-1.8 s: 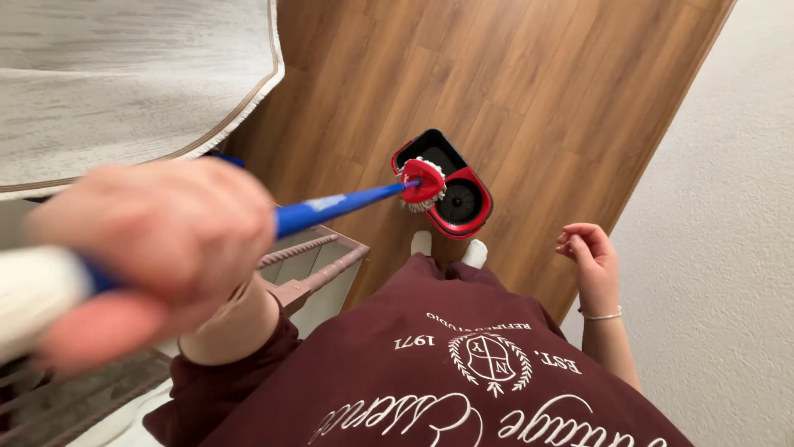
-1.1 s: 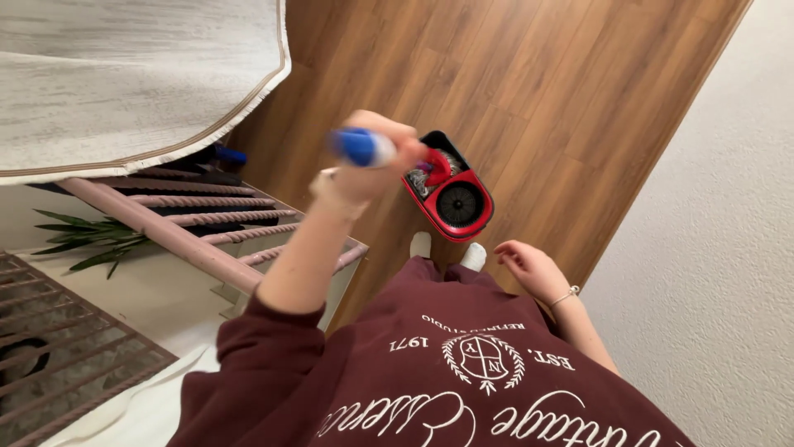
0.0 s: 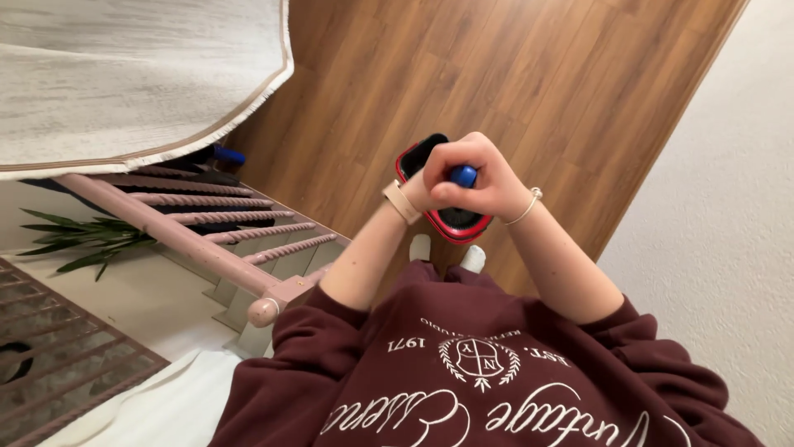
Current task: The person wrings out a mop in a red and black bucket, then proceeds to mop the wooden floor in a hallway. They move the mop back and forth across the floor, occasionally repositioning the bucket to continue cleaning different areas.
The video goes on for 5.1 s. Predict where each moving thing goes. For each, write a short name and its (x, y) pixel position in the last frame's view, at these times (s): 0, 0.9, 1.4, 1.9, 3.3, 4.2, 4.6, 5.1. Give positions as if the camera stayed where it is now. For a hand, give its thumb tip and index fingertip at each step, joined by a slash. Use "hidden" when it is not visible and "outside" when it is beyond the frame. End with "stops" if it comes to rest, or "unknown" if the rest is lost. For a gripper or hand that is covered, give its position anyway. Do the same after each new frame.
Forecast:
mop with blue handle and red head: (459, 175) (477, 172) (457, 174) (480, 156) (571, 255) (560, 213) (490, 252) (484, 262)
left hand: (476, 209)/(490, 183) (488, 195)/(487, 165) (455, 199)/(444, 172) (329, 274)/(327, 268) (259, 291)/(263, 286) (259, 295)/(265, 289) (263, 290)/(267, 285) (266, 286)/(273, 283)
right hand: (424, 195)/(435, 194) (454, 142)/(468, 180) (456, 139)/(469, 166) (541, 76)/(551, 99) (684, 336)/(791, 357) (719, 215)/(711, 242) (580, 371)/(567, 346) (506, 298)/(535, 307)

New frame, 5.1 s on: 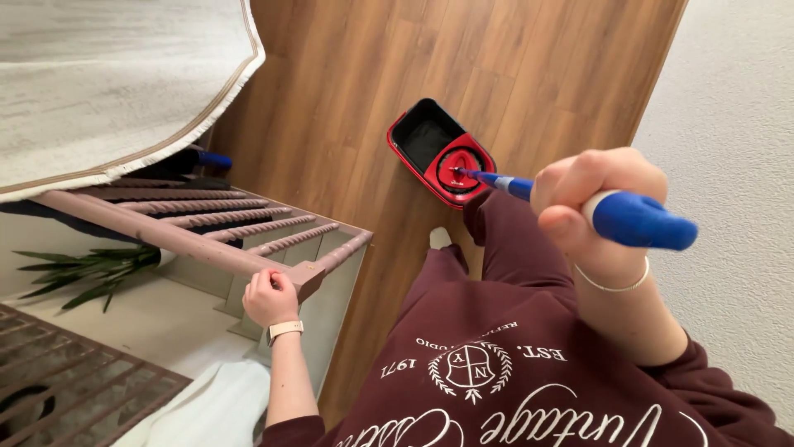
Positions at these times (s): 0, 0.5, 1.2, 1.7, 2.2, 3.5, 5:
mop with blue handle and red head: (506, 184) (532, 226) (548, 154) (545, 173) stops
right hand: (540, 216)/(572, 225) (598, 327)/(586, 284) (549, 135)/(563, 137) (545, 162)/(551, 163) (539, 162)/(551, 150) (535, 150)/(547, 143) (536, 158)/(545, 147)

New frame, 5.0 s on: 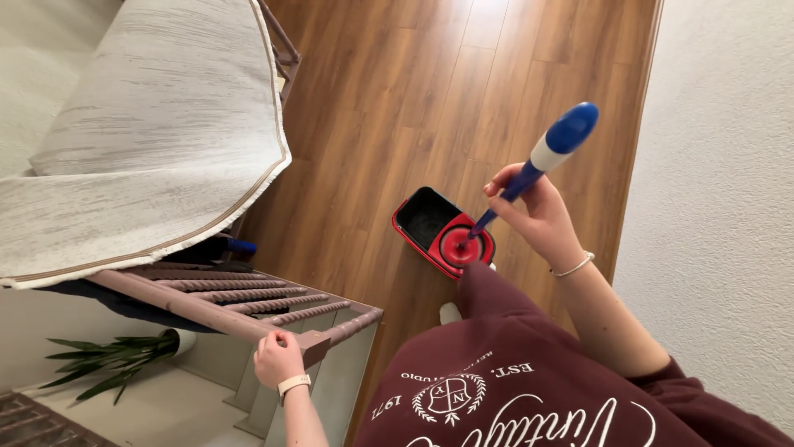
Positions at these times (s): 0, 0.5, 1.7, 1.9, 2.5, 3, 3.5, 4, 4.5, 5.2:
mop with blue handle and red head: (499, 206) (502, 211) (501, 210) (491, 209) (505, 204) (491, 214) (498, 223) (490, 226) (521, 164) outside
left hand: (279, 337)/(286, 337) (278, 337)/(285, 337) (280, 335)/(287, 337) (279, 335)/(287, 337) (281, 334)/(288, 335) (381, 276)/(379, 257) (475, 262)/(458, 199) (528, 260)/(502, 190) (550, 162)/(546, 168) outside/(607, 17)
right hand: (494, 197)/(499, 188) (499, 195)/(506, 184) (498, 186)/(505, 179) (494, 185)/(501, 173) (504, 188)/(512, 177) (474, 211)/(481, 190) (467, 246)/(468, 208) (470, 249)/(471, 228) (596, 186)/(583, 170) (620, 117)/(608, 121)

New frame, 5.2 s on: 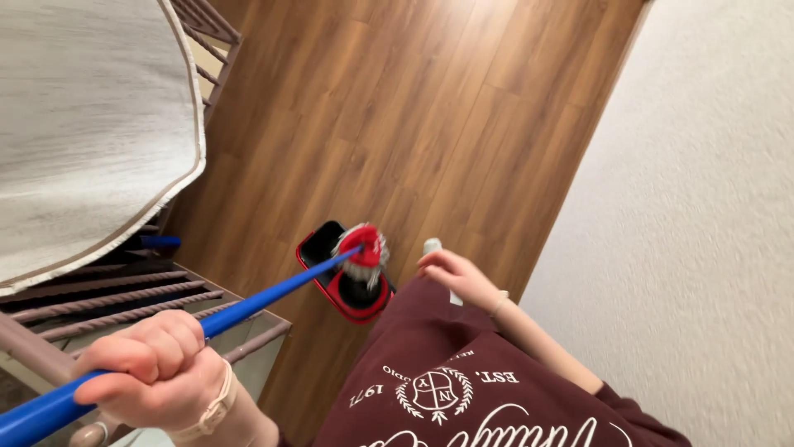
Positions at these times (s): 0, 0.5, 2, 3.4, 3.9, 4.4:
mop with blue handle and red head: (261, 300) (408, 118) (439, 77) (507, 77) outside (281, 13)
left hand: (84, 396)/(149, 376) (364, 114)/(363, 142) unknown
right hand: (426, 267)/(420, 265) (431, 119)/(417, 125) (430, 77)/(440, 78) (493, 86)/(498, 90) (317, 15)/(328, 15) (284, 40)/(292, 42)

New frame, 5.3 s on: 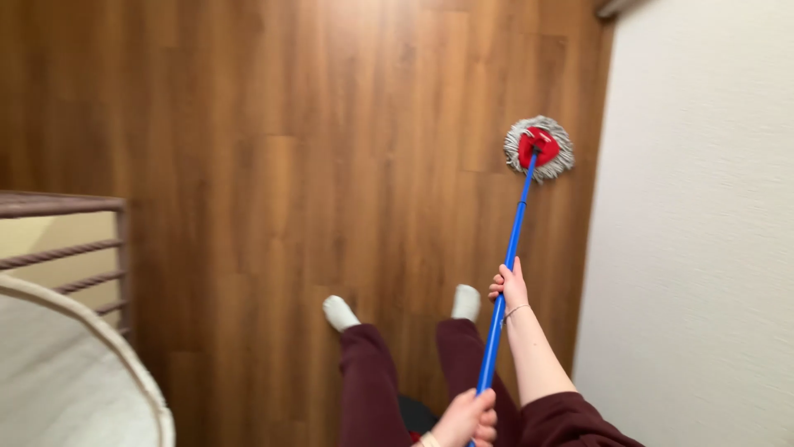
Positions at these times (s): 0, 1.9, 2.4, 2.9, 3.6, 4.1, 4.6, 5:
mop with blue handle and red head: (511, 255) (483, 258) (229, 256) (199, 290) (554, 283) (408, 252) (191, 318) (310, 298)
right hand: (498, 262)/(513, 250) (472, 280)/(486, 267) (236, 282)/(238, 256) (212, 310)/(219, 281) (538, 303)/(550, 289) (405, 286)/(416, 263) (215, 326)/(214, 306) (317, 317)/(324, 286)

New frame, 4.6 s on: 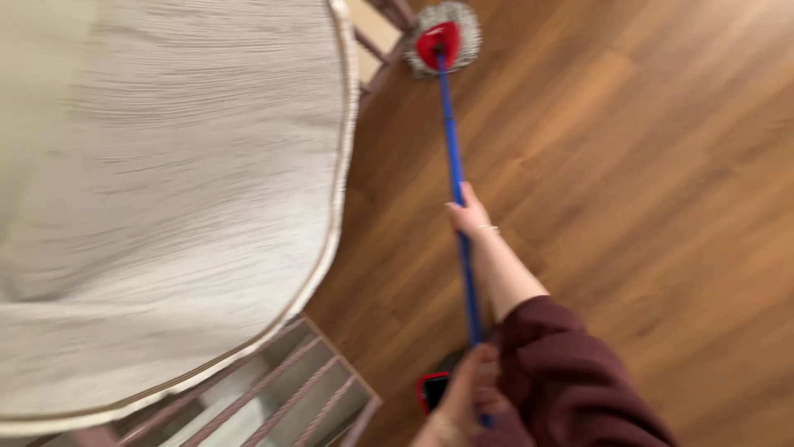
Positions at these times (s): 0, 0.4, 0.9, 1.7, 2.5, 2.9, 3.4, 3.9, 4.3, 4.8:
mop with blue handle and red head: (458, 186) (586, 261) outside (488, 219) (710, 389) outside (638, 298) (465, 238) (623, 364) outside
left hand: (493, 350)/(494, 361) outside outside (494, 408)/(507, 412) outside outside outside (496, 394)/(509, 411) outside outside
right hand: (453, 207)/(460, 189) (554, 279)/(577, 255) outside (481, 252)/(488, 218) (657, 387)/(671, 376) outside (589, 344)/(588, 357) (457, 272)/(464, 278) (583, 404)/(588, 414) outside

